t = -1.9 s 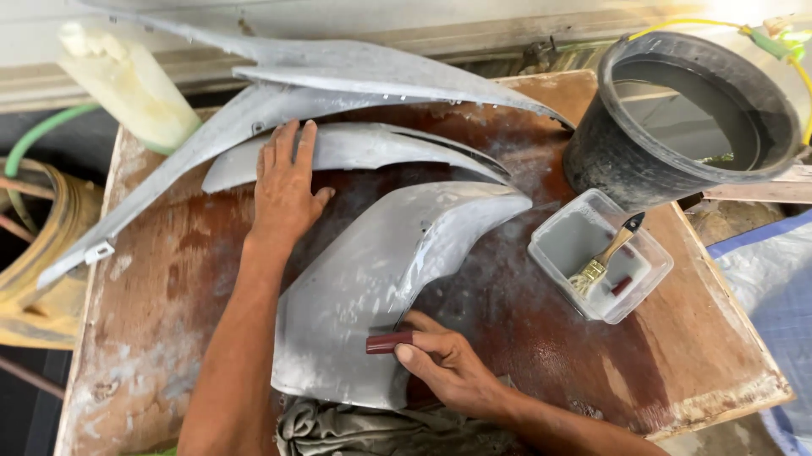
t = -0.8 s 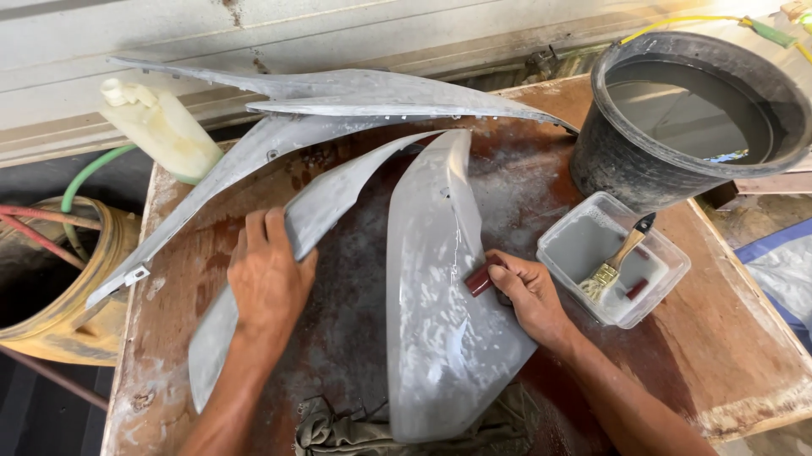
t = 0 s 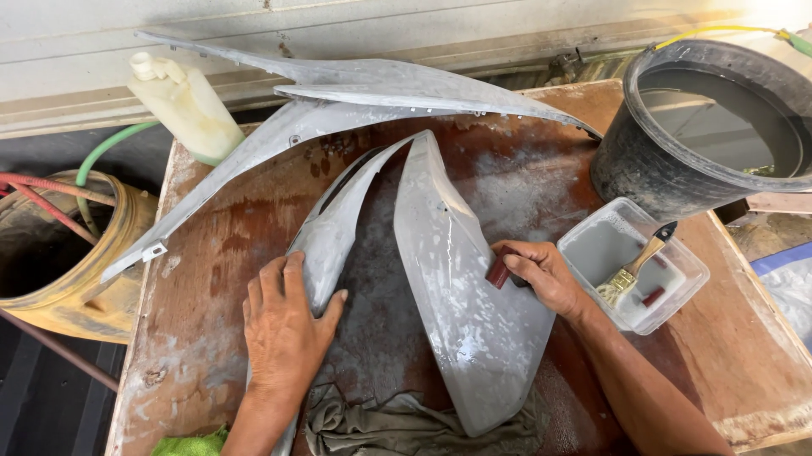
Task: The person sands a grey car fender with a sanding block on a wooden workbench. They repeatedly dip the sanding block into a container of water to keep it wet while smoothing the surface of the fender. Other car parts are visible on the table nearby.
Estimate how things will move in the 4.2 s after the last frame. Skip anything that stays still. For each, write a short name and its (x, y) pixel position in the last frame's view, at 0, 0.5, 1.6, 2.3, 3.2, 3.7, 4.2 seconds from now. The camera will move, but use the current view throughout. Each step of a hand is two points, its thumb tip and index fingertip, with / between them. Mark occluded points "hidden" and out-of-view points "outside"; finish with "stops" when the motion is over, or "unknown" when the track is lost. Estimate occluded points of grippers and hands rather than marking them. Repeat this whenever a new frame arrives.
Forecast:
grey V-shaped fender panel: (321, 251) (314, 258) (316, 260) (302, 295) (316, 316) (333, 305) (357, 291)
dark red sanding block: (499, 271) (571, 302) (562, 311) (506, 244) (467, 190) (448, 170) (444, 156)
left hand: (340, 298)/(297, 256) (228, 299)/(241, 307) (251, 320)/(266, 319) (272, 404)/(275, 387) (397, 439)/(379, 402) (433, 406)/(427, 379) (476, 377)/(477, 360)
right hand: (508, 262)/(489, 270) (587, 296)/(563, 299) (581, 309)/(560, 313) (521, 236)/(503, 246) (473, 178)/(462, 195) (450, 158)/(448, 176) (449, 145)/(443, 162)

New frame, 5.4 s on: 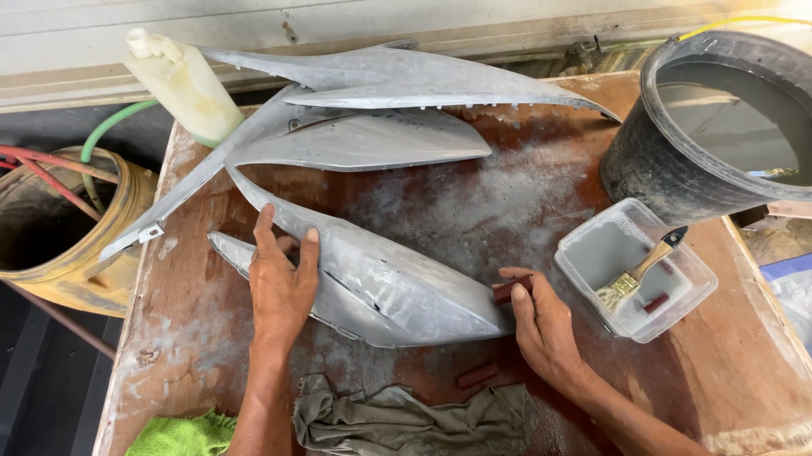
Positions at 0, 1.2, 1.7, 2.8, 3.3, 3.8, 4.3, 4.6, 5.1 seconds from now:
grey V-shaped fender panel: (355, 260) (348, 286) (357, 289) (396, 279) (396, 279) (403, 277) (402, 293) stops
dark red sanding block: (511, 290) (502, 201) (501, 201) hidden hidden (490, 241) (481, 252) (511, 230) (509, 230)
left hand: (312, 237)/(267, 209) (331, 334)/(272, 293) (350, 354)/(311, 307) (605, 257)/(604, 269) (606, 280)/(590, 268) (443, 299)/(409, 232) (445, 308)/(404, 265) (447, 309)/(407, 259) (449, 310)/(409, 249)
right hand: (517, 291)/(504, 273) (502, 203)/(497, 205) (495, 210)/(489, 210) (627, 258)/(619, 239) (621, 243)/(642, 259) (483, 273)/(484, 236) (473, 277)/(476, 251) (501, 246)/(506, 228) (502, 248)/(503, 227)

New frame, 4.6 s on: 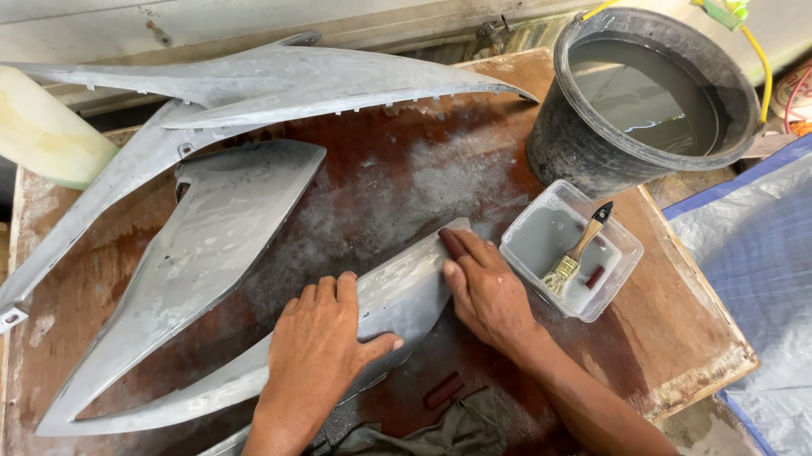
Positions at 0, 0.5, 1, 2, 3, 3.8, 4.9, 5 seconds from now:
grey V-shaped fender panel: (343, 323) (343, 322) (343, 322) (343, 317) (343, 312) (316, 329) stops
dark red sanding block: (453, 244) (450, 243) (424, 242) (481, 237) (462, 260) (339, 325) (361, 329) (397, 307)
left hand: (399, 343)/(344, 295) (402, 344)/(345, 284) (399, 344)/(345, 287) (399, 344)/(346, 281) (395, 342)/(342, 274) (309, 395)/(257, 384) (311, 386)/(255, 374) (312, 384)/(256, 376)
right hand: (446, 265)/(447, 242) (448, 267)/(443, 238) (438, 263)/(418, 247) (481, 254)/(490, 267) (456, 279)/(458, 269) (337, 352)/(337, 342) (360, 353)/(370, 376) (395, 330)/(385, 319)

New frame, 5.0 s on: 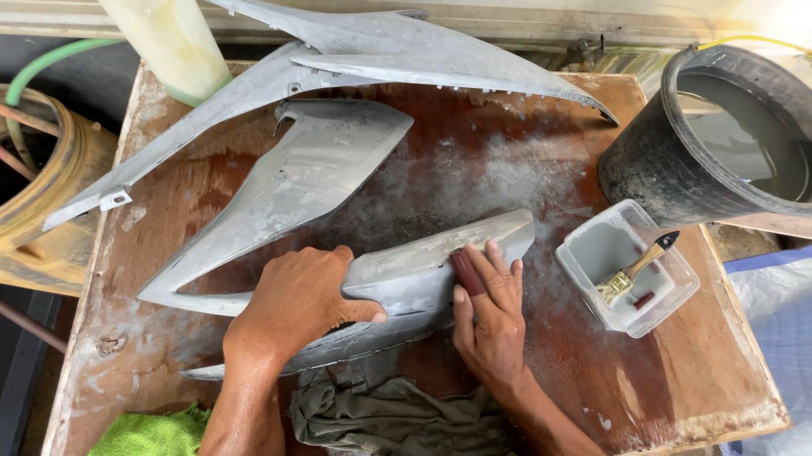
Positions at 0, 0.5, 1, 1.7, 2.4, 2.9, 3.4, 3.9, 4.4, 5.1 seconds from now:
grey V-shaped fender panel: (372, 279) (383, 278) (383, 276) (385, 276) (382, 275) (387, 271) (392, 271) (389, 274) stops
dark red sanding block: (467, 271) (501, 262) (498, 231) (472, 218) (501, 228) (492, 241) (463, 243) (455, 242) (455, 239) (516, 230)
left hand: (380, 317)/(331, 298) (388, 317)/(336, 296) (388, 316)/(337, 297) (391, 316)/(338, 298) (385, 312)/(342, 288) (382, 310)/(350, 268) stops
right hand: (460, 291)/(452, 280) (491, 281)/(488, 273) (494, 247)/(485, 237) (475, 224)/(486, 247) (497, 249)/(493, 259) (486, 260)/(480, 255) (461, 266)/(454, 242) (453, 263)/(444, 237) (456, 261)/(442, 237) (514, 245)/(502, 262)

